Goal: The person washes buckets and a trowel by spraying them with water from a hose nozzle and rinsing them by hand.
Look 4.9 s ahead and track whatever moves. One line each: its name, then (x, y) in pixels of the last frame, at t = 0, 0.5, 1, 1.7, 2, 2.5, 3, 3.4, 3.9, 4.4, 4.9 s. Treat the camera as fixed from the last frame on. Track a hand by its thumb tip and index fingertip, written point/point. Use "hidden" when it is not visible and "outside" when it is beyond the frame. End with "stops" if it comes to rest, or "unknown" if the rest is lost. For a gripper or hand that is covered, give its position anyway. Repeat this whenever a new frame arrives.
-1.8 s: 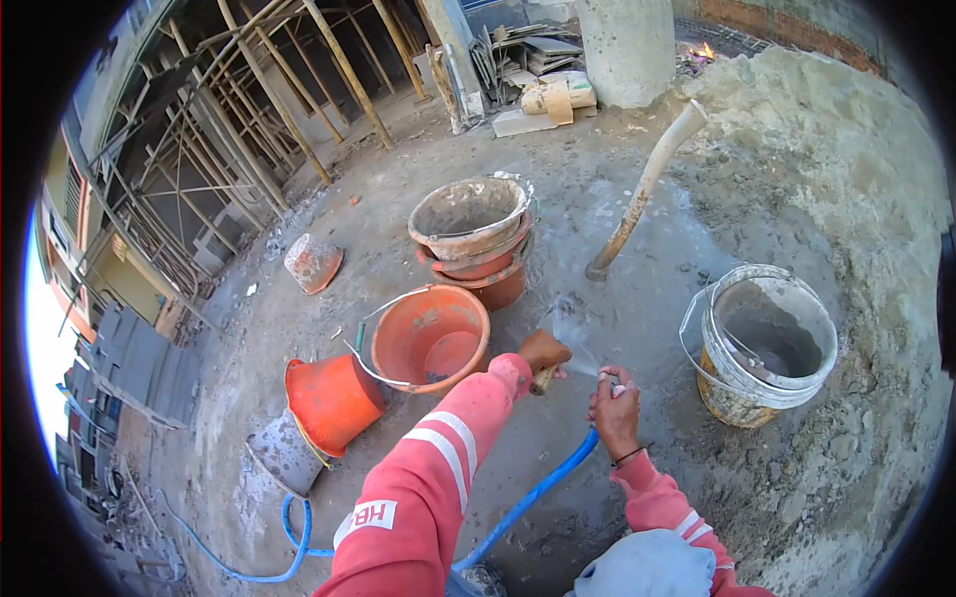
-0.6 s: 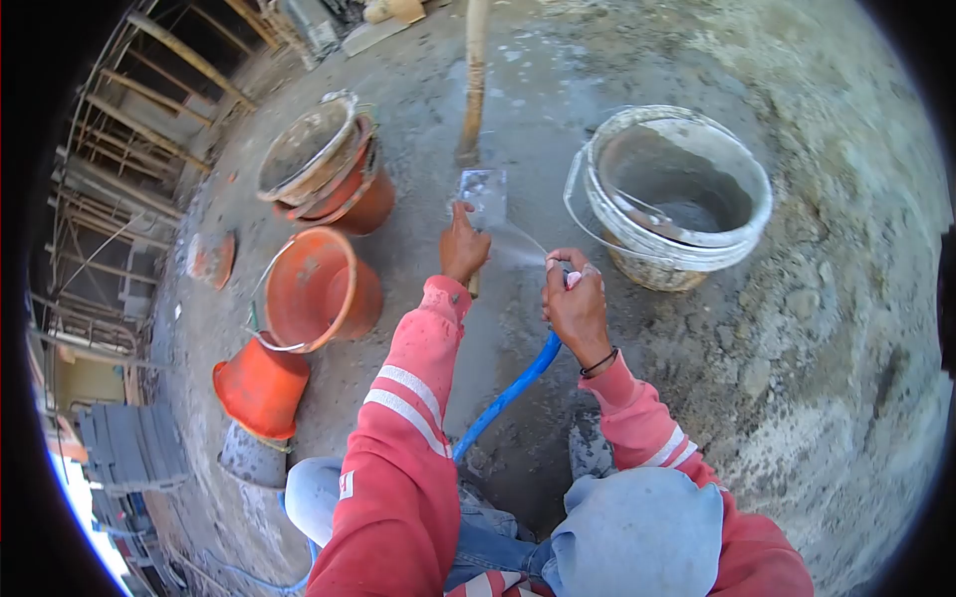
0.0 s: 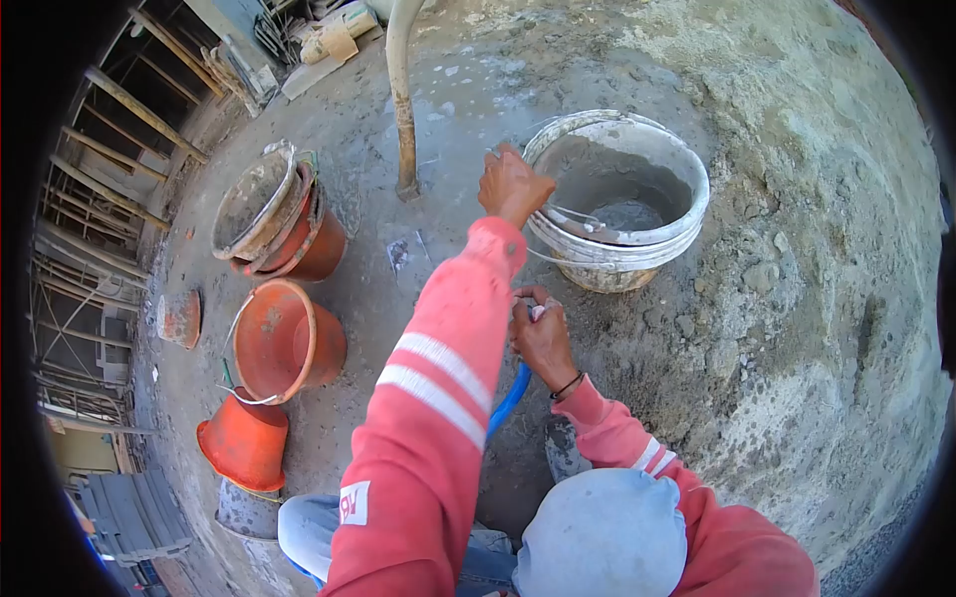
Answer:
cement-coated orange bucket: (618, 187) (641, 185) (635, 171) (615, 157) (613, 156) (592, 166) (587, 171) (587, 186) (574, 160) (562, 182) (550, 186)
yellow bucket with white rim: (612, 246) (633, 243) (623, 239) (616, 219) (614, 217) (593, 224) (585, 229) (580, 243) (566, 228) (559, 235) (561, 243)
left hand: (544, 166)/(509, 155) (644, 75)/(637, 75) (626, 50)/(632, 49) (585, 129)/(547, 99) (580, 198)/(550, 193) (558, 122)/(550, 95) (539, 111)/(533, 100) (517, 147)/(513, 125) (511, 135)/(497, 126) (566, 142)/(570, 109) (578, 138)/(592, 121)
right hand: (516, 301)/(514, 301) (526, 305)/(524, 305) (522, 330)/(520, 326) (521, 310)/(519, 311) (528, 312)/(525, 314) (523, 315)/(521, 308) (526, 305)/(526, 297) (518, 308)/(516, 309) (536, 295)/(532, 296) (530, 306)/(527, 305) (534, 302)/(531, 295)

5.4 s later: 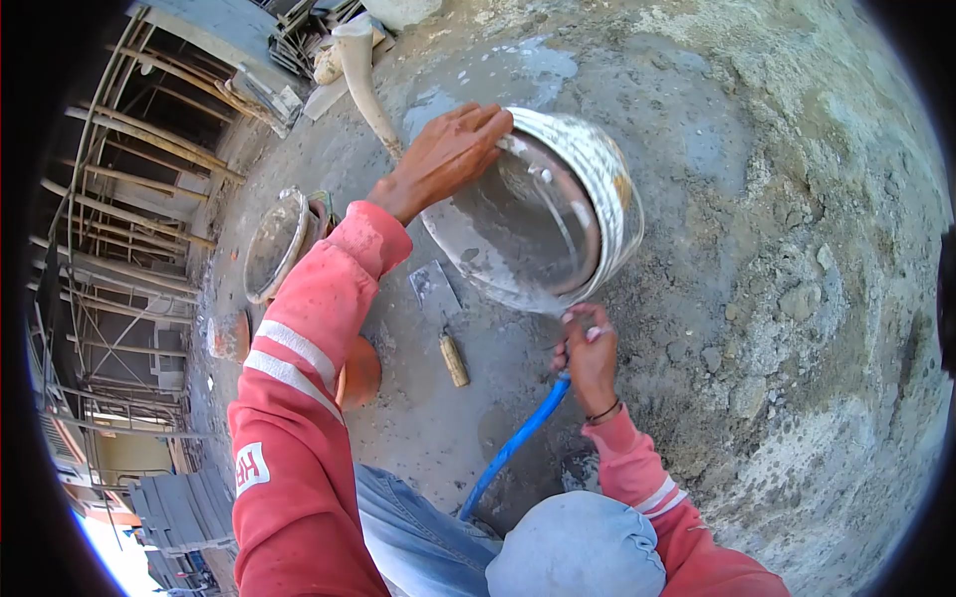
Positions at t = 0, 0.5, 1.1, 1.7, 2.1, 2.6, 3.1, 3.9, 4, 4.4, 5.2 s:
blue hose with spray nozzle: (547, 406) (561, 433) (563, 454) (462, 478) (423, 478) (415, 470) (470, 450) (448, 457) (448, 463) (420, 468) (472, 448)
cement-coated orange bucket: (511, 216) (570, 146) (418, 297) (389, 331) (382, 340) (388, 331) (381, 328) (390, 329) stops
yellow bucket with white rim: (597, 194) (564, 170) (532, 150) stops
left hand: (495, 152)/(499, 130) (514, 67)/(498, 58) (306, 273)/(300, 251) (342, 313)/(335, 317) (324, 314)/(331, 334) (323, 291)/(337, 315) (336, 306)/(337, 310) (352, 303)/(337, 295) (354, 299)/(335, 287) (343, 286)/(349, 288) (350, 292)/(350, 285)
right hand: (564, 320)/(564, 317) (585, 342)/(583, 334) (590, 363)/(583, 361) (430, 391)/(429, 384) (391, 408)/(392, 401) (403, 400)/(399, 393) (473, 365)/(470, 359) (429, 378)/(427, 373) (431, 383)/(429, 376) (396, 392)/(394, 385) (471, 364)/(466, 359)

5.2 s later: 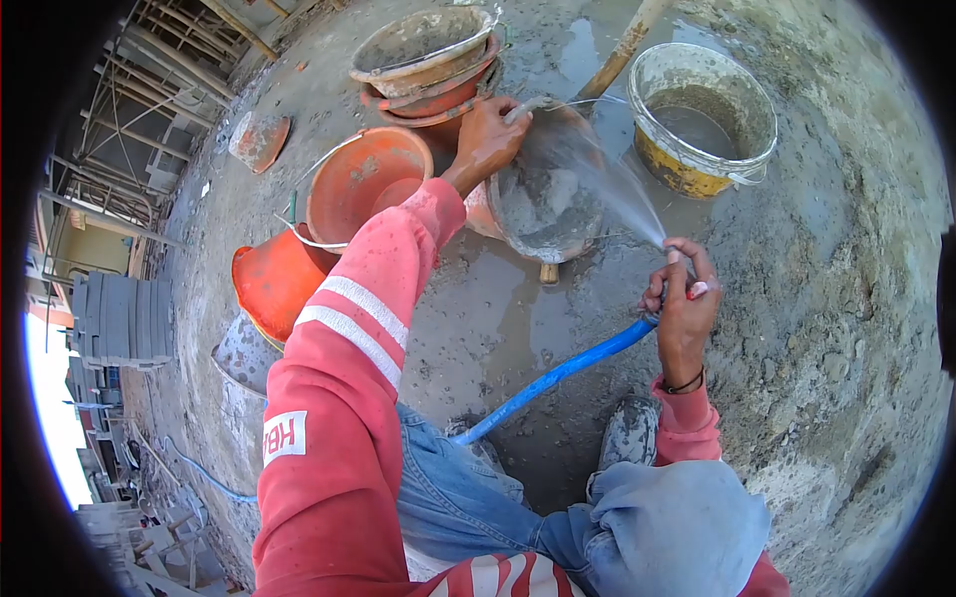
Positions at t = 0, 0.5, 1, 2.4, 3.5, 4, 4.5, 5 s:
blue hose with spray nozzle: (615, 343) (640, 344) (629, 355) (646, 357) (656, 367) (652, 374) (638, 359) (645, 384)
cement-coated orange bucket: (538, 182) (552, 159) (556, 154) (588, 165) (636, 128) (594, 152) (577, 147) (599, 192)
left hand: (529, 117)/(520, 113) (575, 239)/(578, 221) (559, 205)/(556, 205) (581, 125)/(559, 123) (564, 66)/(554, 51) (546, 209)/(563, 199) (524, 155)/(510, 152) (539, 152)/(535, 136)
right hand: (673, 251)/(665, 245) (706, 270)/(699, 264) (691, 270)/(682, 261) (713, 286)/(704, 274) (732, 302)/(723, 294) (717, 293)/(708, 284) (688, 266)/(683, 256) (694, 288)/(688, 283)

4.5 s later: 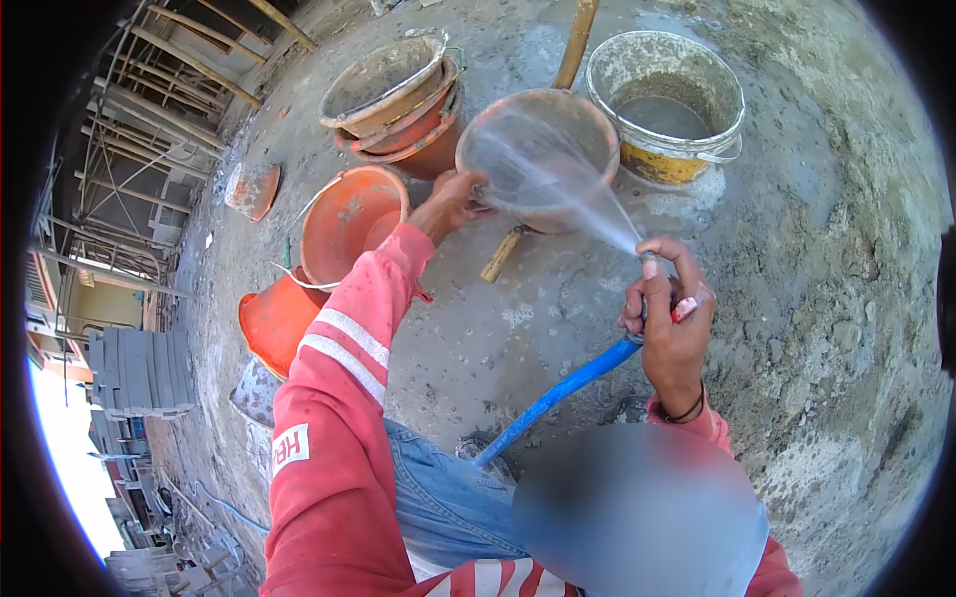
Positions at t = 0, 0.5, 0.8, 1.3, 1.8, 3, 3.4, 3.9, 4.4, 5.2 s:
blue hose with spray nozzle: (605, 363) (626, 386) (619, 393) (620, 375) (610, 376) (631, 351) (802, 237) (759, 190) (789, 189) (831, 218)
cement-coated orange bucket: (538, 158) (563, 200) (564, 204) (557, 205) (499, 142) (434, 324) (448, 295) stops
yellow bucket with white rim: (665, 107) (665, 107) (665, 107) (665, 107) (665, 107) (665, 107) (665, 107) (665, 107) (663, 102) (758, 102)
left hand: (490, 175)/(480, 172) (503, 169)/(498, 154) (507, 164)/(496, 168) (517, 167)/(512, 161) (527, 159)/(528, 145) (428, 262)/(425, 242) (510, 191)/(504, 157) (584, 144)/(566, 131) (617, 118)/(603, 121) (744, 51)/(741, 35)
right hand: (645, 261)/(640, 252) (664, 282)/(659, 277) (647, 289)/(640, 286) (680, 284)/(670, 273) (665, 281)/(658, 274) (688, 238)/(679, 238) (824, 65)/(820, 75) (766, 23)/(759, 32) (801, 103)/(793, 105) (840, 168)/(832, 164)

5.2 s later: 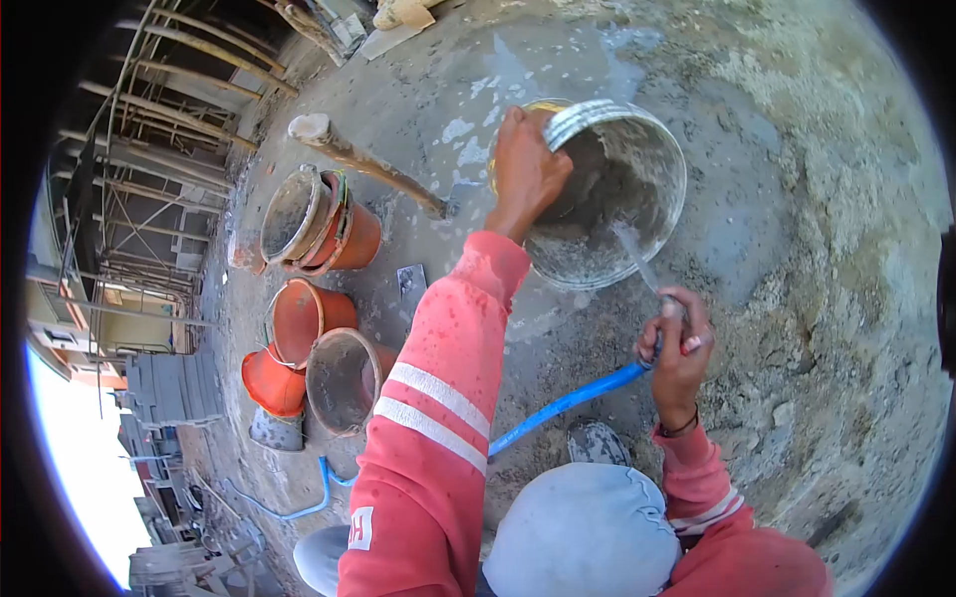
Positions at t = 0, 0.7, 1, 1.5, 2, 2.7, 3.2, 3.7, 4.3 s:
blue hose with spray nozzle: (609, 382) (578, 348) (544, 349) (522, 367) (557, 388) (503, 384) (412, 369) (538, 338) (554, 406)
yellow bucket with white rim: (600, 194) (492, 190) stops
left hand: (552, 147)/(554, 118) (475, 222)/(452, 184) (466, 352)/(468, 337) (362, 464)/(356, 479) (355, 458)/(366, 454) (379, 473)/(385, 465) (304, 497)/(314, 498) (391, 480)/(403, 486) (370, 482)/(382, 476)
right hand: (671, 304)/(664, 295) (623, 242)/(610, 229) (584, 237)/(563, 218) (577, 253)/(553, 256) (642, 220)/(625, 207) (582, 329)/(567, 326) (672, 203)/(628, 206) (697, 220)/(670, 229) (658, 174)/(632, 183)

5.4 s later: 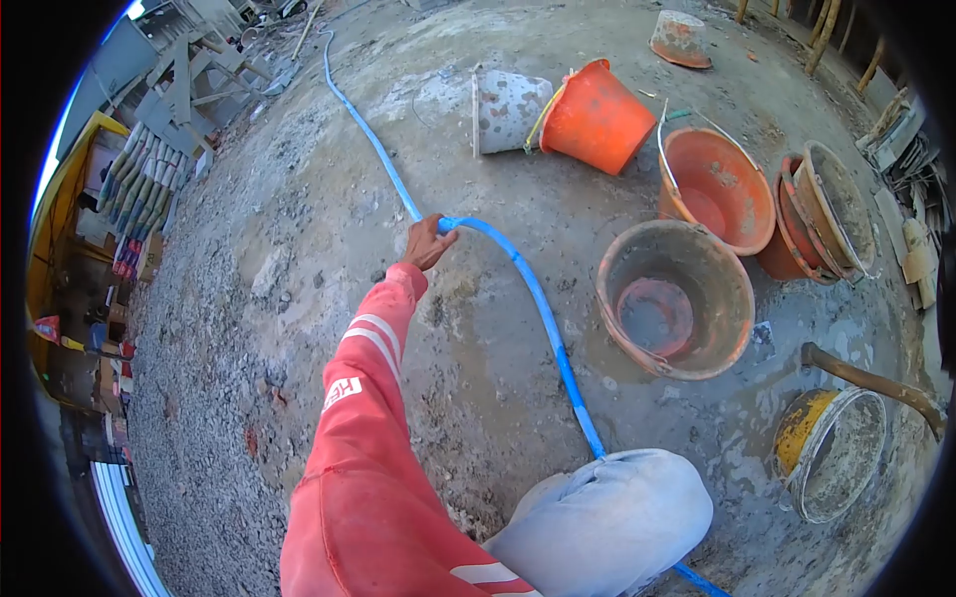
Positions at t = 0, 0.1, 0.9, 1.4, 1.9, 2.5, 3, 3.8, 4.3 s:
blue hose with spray nozzle: (556, 340) (553, 334) outside outside (768, 591) outside (785, 590) outside outside
yellow bucket with white rim: (832, 452) (832, 452) (832, 452) (832, 452) (832, 452) (833, 450) (832, 447) (837, 507) (829, 523)
left hand: (450, 226)/(440, 226) (445, 220)/(438, 231) (777, 525)/(781, 497) outside (759, 596)/(749, 587) (821, 432)/(818, 394) (839, 388)/(830, 379) (857, 475)/(867, 460) (853, 493)/(866, 484)
right hand: (827, 584)/(827, 574) (823, 587)/(823, 578) (835, 586)/(831, 579) (827, 590)/(818, 570) (814, 593)/(814, 577) (815, 578)/(817, 573) (834, 562)/(838, 556) outside/(797, 595) outside

